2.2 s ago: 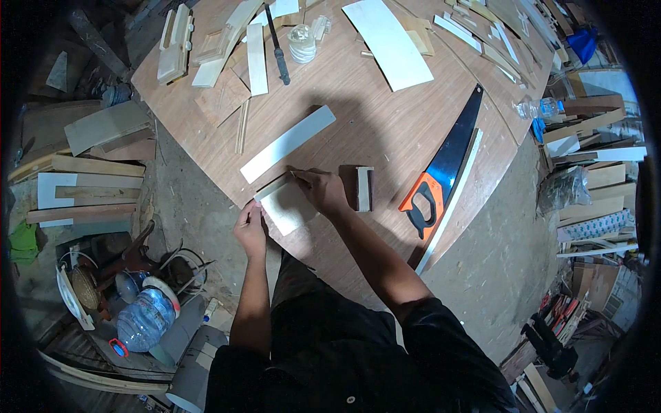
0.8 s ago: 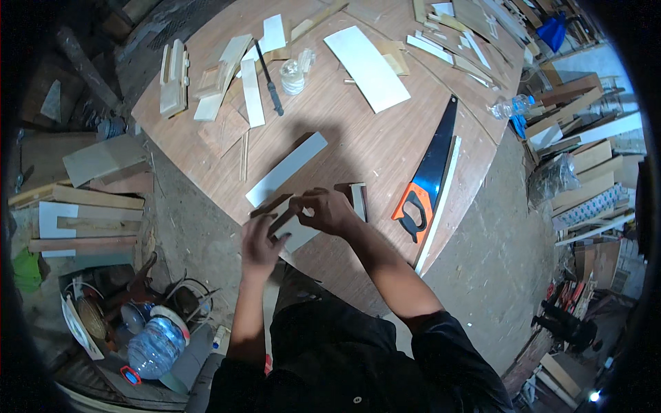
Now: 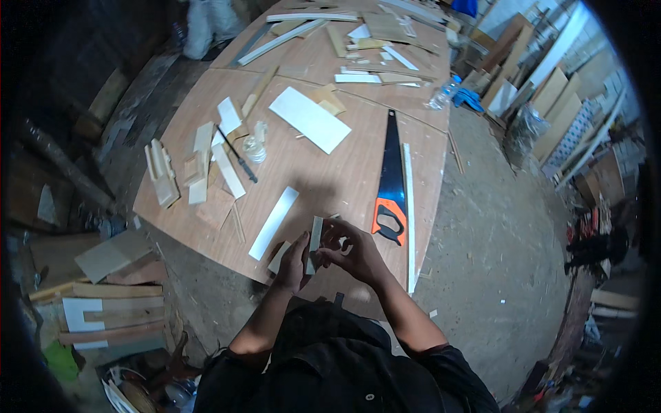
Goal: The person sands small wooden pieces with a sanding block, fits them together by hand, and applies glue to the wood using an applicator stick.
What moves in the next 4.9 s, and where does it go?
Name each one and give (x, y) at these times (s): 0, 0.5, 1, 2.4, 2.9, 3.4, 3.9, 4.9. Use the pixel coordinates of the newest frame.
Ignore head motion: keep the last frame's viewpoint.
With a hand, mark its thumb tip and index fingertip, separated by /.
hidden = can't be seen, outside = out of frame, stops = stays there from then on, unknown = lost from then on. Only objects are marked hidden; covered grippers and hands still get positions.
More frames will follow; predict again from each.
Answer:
small narrow wooden strip: (314, 243) (346, 244) (332, 242) (309, 276) (206, 213) (230, 171) (237, 165) (248, 169)
left hand: (304, 231)/(325, 236) (332, 233)/(350, 234) (329, 238)/(336, 236) (307, 282)/(307, 267) (193, 203)/(211, 210) (224, 162)/(234, 168) (231, 155)/(247, 157) (241, 156)/(255, 158)
right hand: (321, 256)/(326, 221) (346, 254)/(374, 199) (347, 244)/(360, 208) (313, 281)/(313, 268) (258, 174)/(260, 168) (257, 149)/(258, 144) (259, 143)/(262, 140) (258, 151)/(261, 148)

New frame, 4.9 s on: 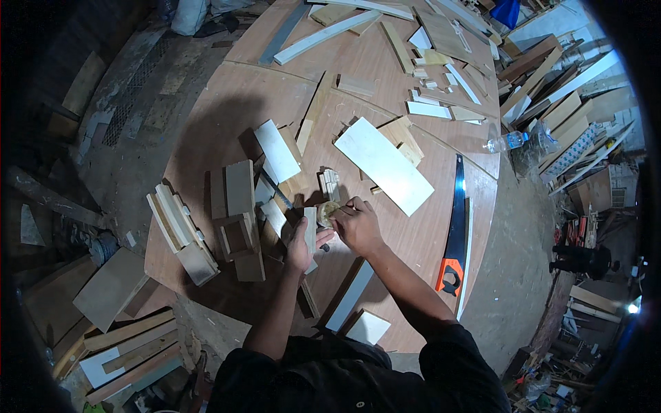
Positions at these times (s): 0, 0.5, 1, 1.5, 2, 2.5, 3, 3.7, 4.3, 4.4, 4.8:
small narrow wooden strip: (310, 232) (307, 231) (320, 253) (404, 341) (477, 378) (501, 391) (507, 390) (502, 387) (502, 384) stops
glue applicator stick: (333, 215) (339, 214) (379, 252) (426, 347) (475, 383) (506, 389) (494, 404) (483, 401) (480, 403) (488, 397) (491, 395)
left hand: (302, 218)/(313, 212) (301, 218)/(312, 211) (308, 239)/(325, 244) (400, 321)/(417, 338) (480, 369)/(483, 380) (507, 383)/(504, 392) (517, 377)/(508, 393) (514, 372)/(503, 391) (515, 368)/(504, 387) stops
right hand: (334, 221)/(337, 216) (350, 217)/(353, 210) (414, 256)/(414, 253) (455, 351)/(462, 348) (481, 388)/(493, 382) (505, 395)/(513, 391) (500, 405)/(507, 402) (489, 406)/(496, 403) stops

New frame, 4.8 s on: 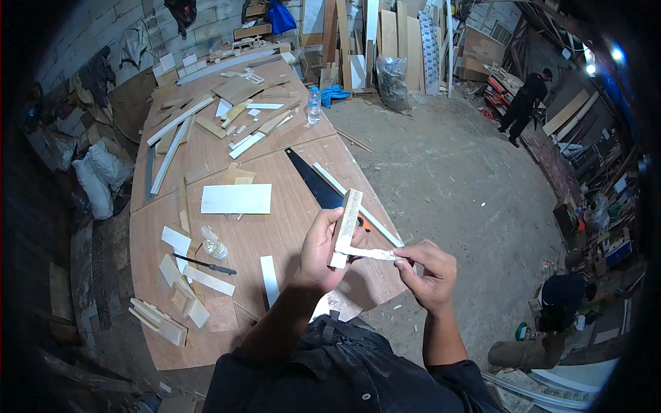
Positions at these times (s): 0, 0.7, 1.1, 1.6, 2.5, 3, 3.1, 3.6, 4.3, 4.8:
small narrow wooden strip: (346, 229) (347, 239) (344, 243) (343, 249) (331, 252) (327, 250) (327, 249) (327, 250) (334, 248) (339, 247)
glue applicator stick: (371, 253) (376, 249) (367, 273) (371, 253) (361, 258) (359, 259) (346, 275) (366, 236) (373, 230) (371, 250)
left hand: (338, 207)/(347, 231) (337, 217)/(353, 230) (328, 221)/(346, 242) (334, 227)/(346, 250) (322, 227)/(336, 249) (321, 223)/(334, 239) (316, 225)/(328, 242) (321, 226)/(335, 242) (324, 223)/(337, 246) (330, 217)/(345, 243)
right hand: (397, 264)/(397, 252) (402, 265)/(401, 251) (397, 272)/(396, 261) (397, 268)/(397, 259) (389, 269)/(391, 259) (386, 270)/(389, 258) (379, 277)/(380, 266) (388, 261)/(390, 251) (396, 254)/(398, 244) (398, 261)/(400, 249)

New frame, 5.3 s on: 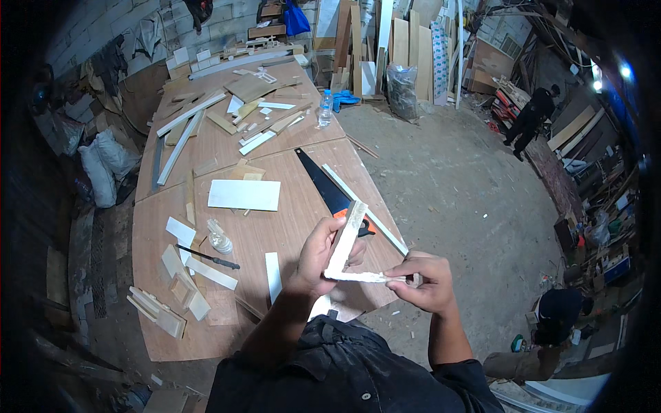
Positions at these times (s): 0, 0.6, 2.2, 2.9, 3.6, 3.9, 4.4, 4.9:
small narrow wooden strip: (346, 240) (346, 248) (358, 254) (393, 255) (425, 262) (432, 265) (432, 259) (433, 256)
glue applicator stick: (365, 277) (388, 229) (410, 233) (432, 238) (456, 234) (460, 233) (461, 251) (456, 251)
left hand: (339, 219)/(354, 235) (339, 221)/(354, 245) (355, 230)/(374, 246) (393, 228)/(403, 247) (422, 242)/(427, 266) (429, 243)/(435, 269) (428, 238)/(435, 266) (428, 235)/(440, 259)
right hand: (392, 282)/(393, 270) (407, 253)/(411, 242) (431, 251)/(424, 251) (455, 252)/(447, 252) (476, 249)/(468, 247) (479, 251)/(472, 250) (483, 254)/(481, 251) (472, 264)/(476, 256)

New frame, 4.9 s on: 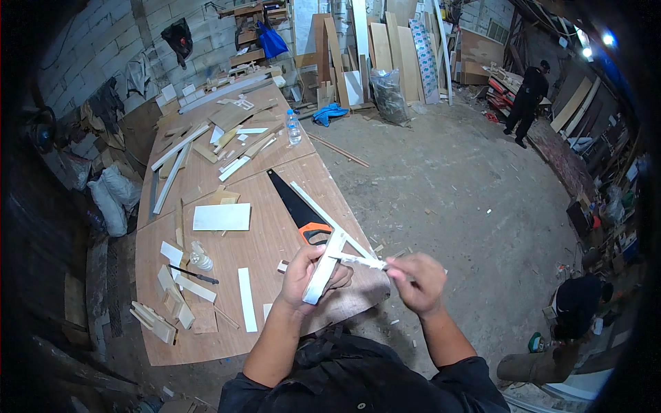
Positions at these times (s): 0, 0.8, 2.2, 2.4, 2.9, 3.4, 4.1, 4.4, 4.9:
glue applicator stick: (362, 261) (374, 239) (361, 242) (348, 261) (365, 248) (351, 245) (363, 241) (369, 238) (374, 231)
left hand: (320, 245)/(331, 270) (318, 245)/(329, 267) (309, 244)/(322, 265) (307, 242)/(326, 259) (313, 241)/(330, 251) (314, 241)/(324, 266) (317, 239)/(325, 265) (320, 241)/(328, 266) (323, 245)/(329, 273)
right hand: (387, 274)/(391, 266) (396, 263)/(393, 257) (394, 239)/(385, 237) (389, 249)/(379, 248) (402, 240)/(392, 238) (394, 235)/(386, 232) (401, 236)/(395, 232) (406, 233)/(401, 231) (409, 235)/(404, 233)

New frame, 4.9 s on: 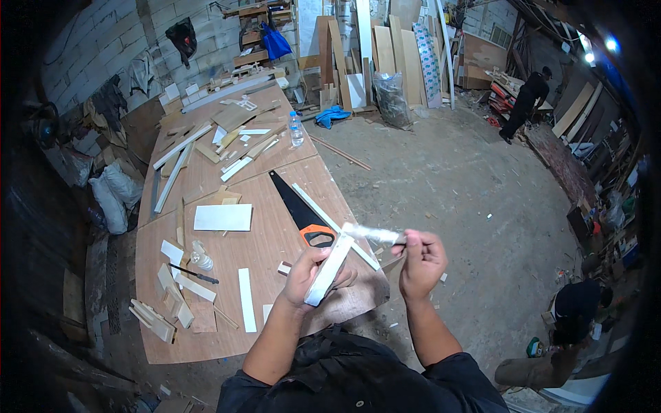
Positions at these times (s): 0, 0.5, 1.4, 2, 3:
small narrow wooden strip: (329, 268) (334, 276) (298, 290) (178, 318) (165, 306)
glue applicator stick: (376, 234) (377, 258) (373, 241) (227, 272) (202, 252)
left hand: (325, 247)/(330, 275) (331, 254)/(339, 275) (294, 268)/(299, 291) (170, 314)/(177, 321) (159, 302)/(166, 305)
right hand: (410, 239)/(406, 237) (416, 250)/(412, 248) (402, 249)/(397, 247) (242, 265)/(242, 266) (205, 256)/(203, 248)

